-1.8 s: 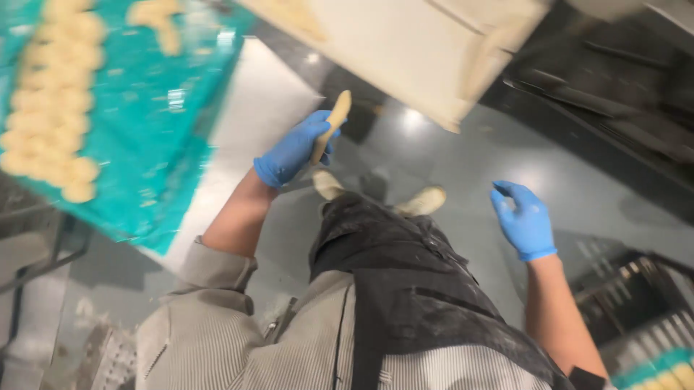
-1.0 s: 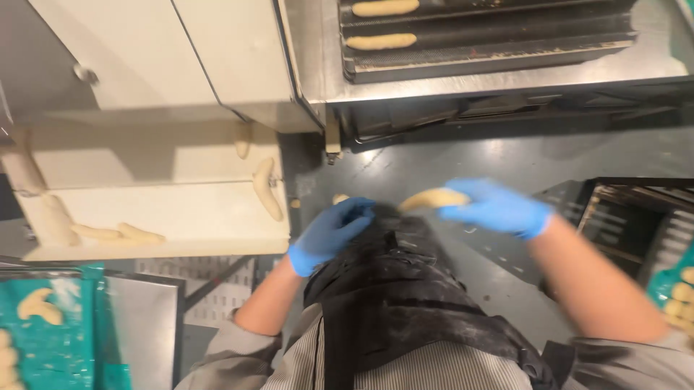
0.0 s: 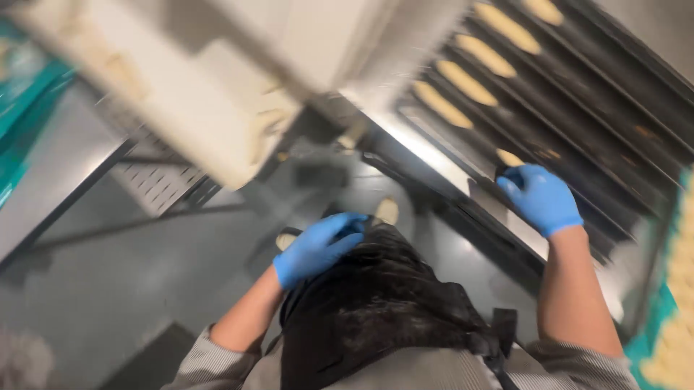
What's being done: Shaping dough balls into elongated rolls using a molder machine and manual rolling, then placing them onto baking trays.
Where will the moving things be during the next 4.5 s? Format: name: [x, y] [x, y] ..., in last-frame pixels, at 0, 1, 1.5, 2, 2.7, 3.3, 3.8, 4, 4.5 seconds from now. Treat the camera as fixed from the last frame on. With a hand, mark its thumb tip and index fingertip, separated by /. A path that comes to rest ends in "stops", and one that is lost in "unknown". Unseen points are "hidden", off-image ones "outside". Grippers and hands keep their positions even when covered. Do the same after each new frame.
elongated dough roll: [95, 20] [95, 20] [137, 11] outside outside outside outside outside [7, 137]
left hand: [358, 238]/[363, 219] [71, 238]/[88, 223] [37, 188]/[53, 177] [53, 160]/[70, 150] [56, 154]/[74, 145] [34, 131]/[26, 122] [105, 176]/[88, 152] [77, 156]/[49, 134] [91, 156]/[61, 132]
right hand: [499, 180]/[512, 175] [155, 42]/[163, 34] [172, 27]/[182, 19] [217, 4]/outside [223, 28]/outside [50, 118]/[53, 108] [98, 173]/[82, 140] [68, 146]/[50, 112] [87, 130]/[60, 102]

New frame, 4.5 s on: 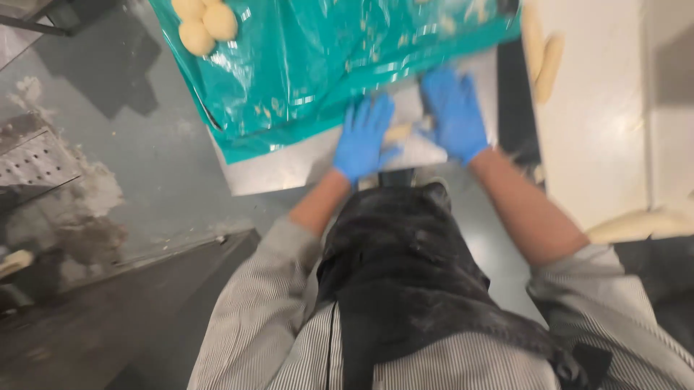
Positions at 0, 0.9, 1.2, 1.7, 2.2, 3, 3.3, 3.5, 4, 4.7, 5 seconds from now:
elongated dough roll: [401, 132] [596, 325] outside outside outside hidden hidden hidden hidden hidden hidden
elongated dough roll: [549, 67] [549, 67] [549, 67] [549, 67] [549, 67] [549, 67] [549, 67] [549, 67] [482, 37] hidden hidden
left hand: [401, 154]/[393, 109] [569, 318]/[593, 315] outside outside outside outside/[431, 364] [403, 362]/[388, 329] [379, 325]/[363, 292] [343, 241]/[325, 212] [304, 68]/[306, 59] [337, 132]/[332, 102]
right hand: [424, 127]/[429, 83] [591, 367]/[624, 361] outside outside outside [524, 305]/[508, 289] [513, 170]/[502, 162] [492, 74]/[492, 68] [489, 39]/[485, 30] [292, 38]/[294, 33] [325, 134]/[324, 93]

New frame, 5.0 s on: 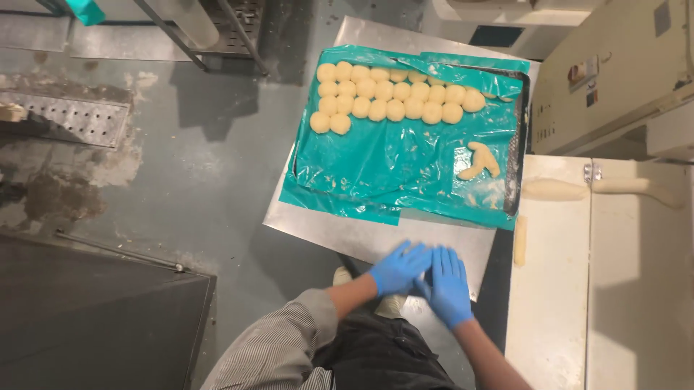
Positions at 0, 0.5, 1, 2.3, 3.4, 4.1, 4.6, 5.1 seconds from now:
elongated dough roll: hidden hidden [426, 220] [483, 350] outside outside hidden hidden
left hand: [420, 279]/[432, 255] [423, 275]/[431, 234] [423, 234]/[418, 203] [451, 316]/[455, 310] outside outside outside [334, 375]/[342, 347]
right hand: [418, 277]/[436, 248] [435, 245]/[447, 224] [429, 226]/[456, 207] outside outside outside outside [451, 284]/[448, 280]

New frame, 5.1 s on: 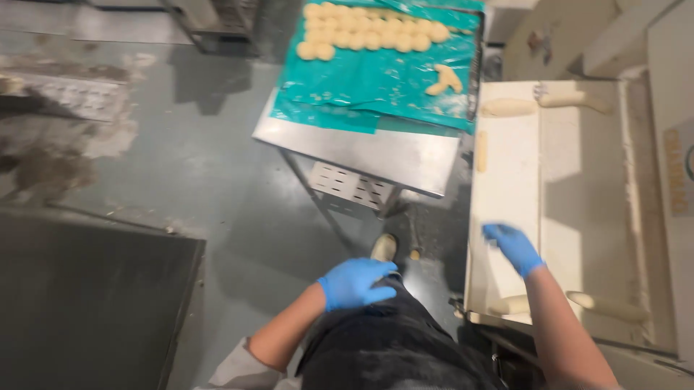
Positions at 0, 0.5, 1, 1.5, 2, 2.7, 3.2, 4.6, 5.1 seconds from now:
elongated dough roll: [481, 152] [488, 136] [448, 133] [397, 130] [420, 140] [472, 359] outside outside outside
left hand: [392, 293]/[394, 272] [397, 169]/[395, 154] [414, 119]/[417, 104] [390, 159]/[397, 136] [404, 149]/[407, 138] [447, 346]/[462, 362] outside outside outside
right hand: [488, 225]/[482, 225] [488, 141]/[494, 151] [418, 113]/[421, 111] [393, 145]/[411, 124] [480, 202]/[478, 204] [446, 365]/[479, 377] outside outside outside

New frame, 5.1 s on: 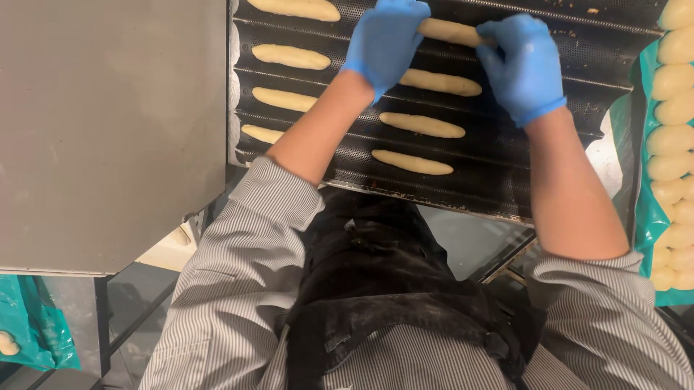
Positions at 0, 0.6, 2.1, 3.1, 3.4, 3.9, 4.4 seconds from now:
elongated dough roll: [422, 126] [442, 124] hidden hidden hidden hidden hidden
elongated dough roll: [450, 31] [469, 13] hidden hidden hidden hidden hidden
left hand: [418, 29]/[421, 18] [401, 119]/[405, 112] [143, 368]/[133, 361] outside outside [28, 379]/[11, 380] [45, 387]/[34, 388]
right hand: [499, 46]/[496, 29] [462, 135]/[472, 122] [120, 358]/[112, 351] outside outside outside [16, 358]/[0, 364]

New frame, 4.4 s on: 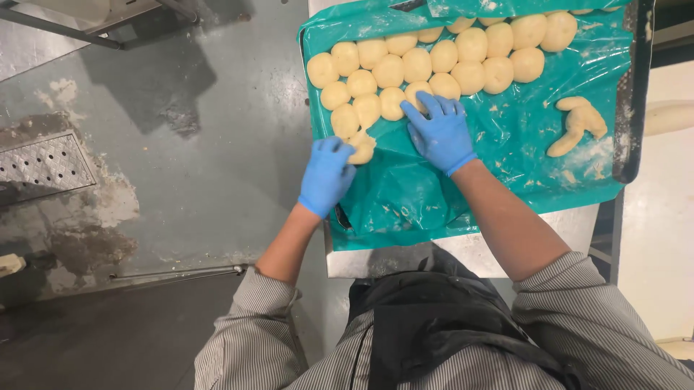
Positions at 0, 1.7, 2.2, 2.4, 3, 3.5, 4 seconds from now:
pair of dough balls: [354, 148] outside outside hidden hidden hidden hidden
pair of dough balls: [357, 115] [357, 115] [357, 115] [357, 115] [375, 121] [382, 115] [323, 139]
lump of dough balls: [404, 101] [404, 101] [404, 101] [404, 101] [441, 106] [424, 101] [426, 97]
left hand: [351, 167]/[353, 154] outside [598, 316]/[606, 290] [495, 207]/[506, 176] [387, 135]/[397, 104] [370, 128]/[377, 117] [315, 158]/[309, 157]
right hand: [411, 129]/[404, 106] outside outside outside [449, 132]/[441, 105] [434, 115]/[427, 97] [431, 112]/[425, 92]

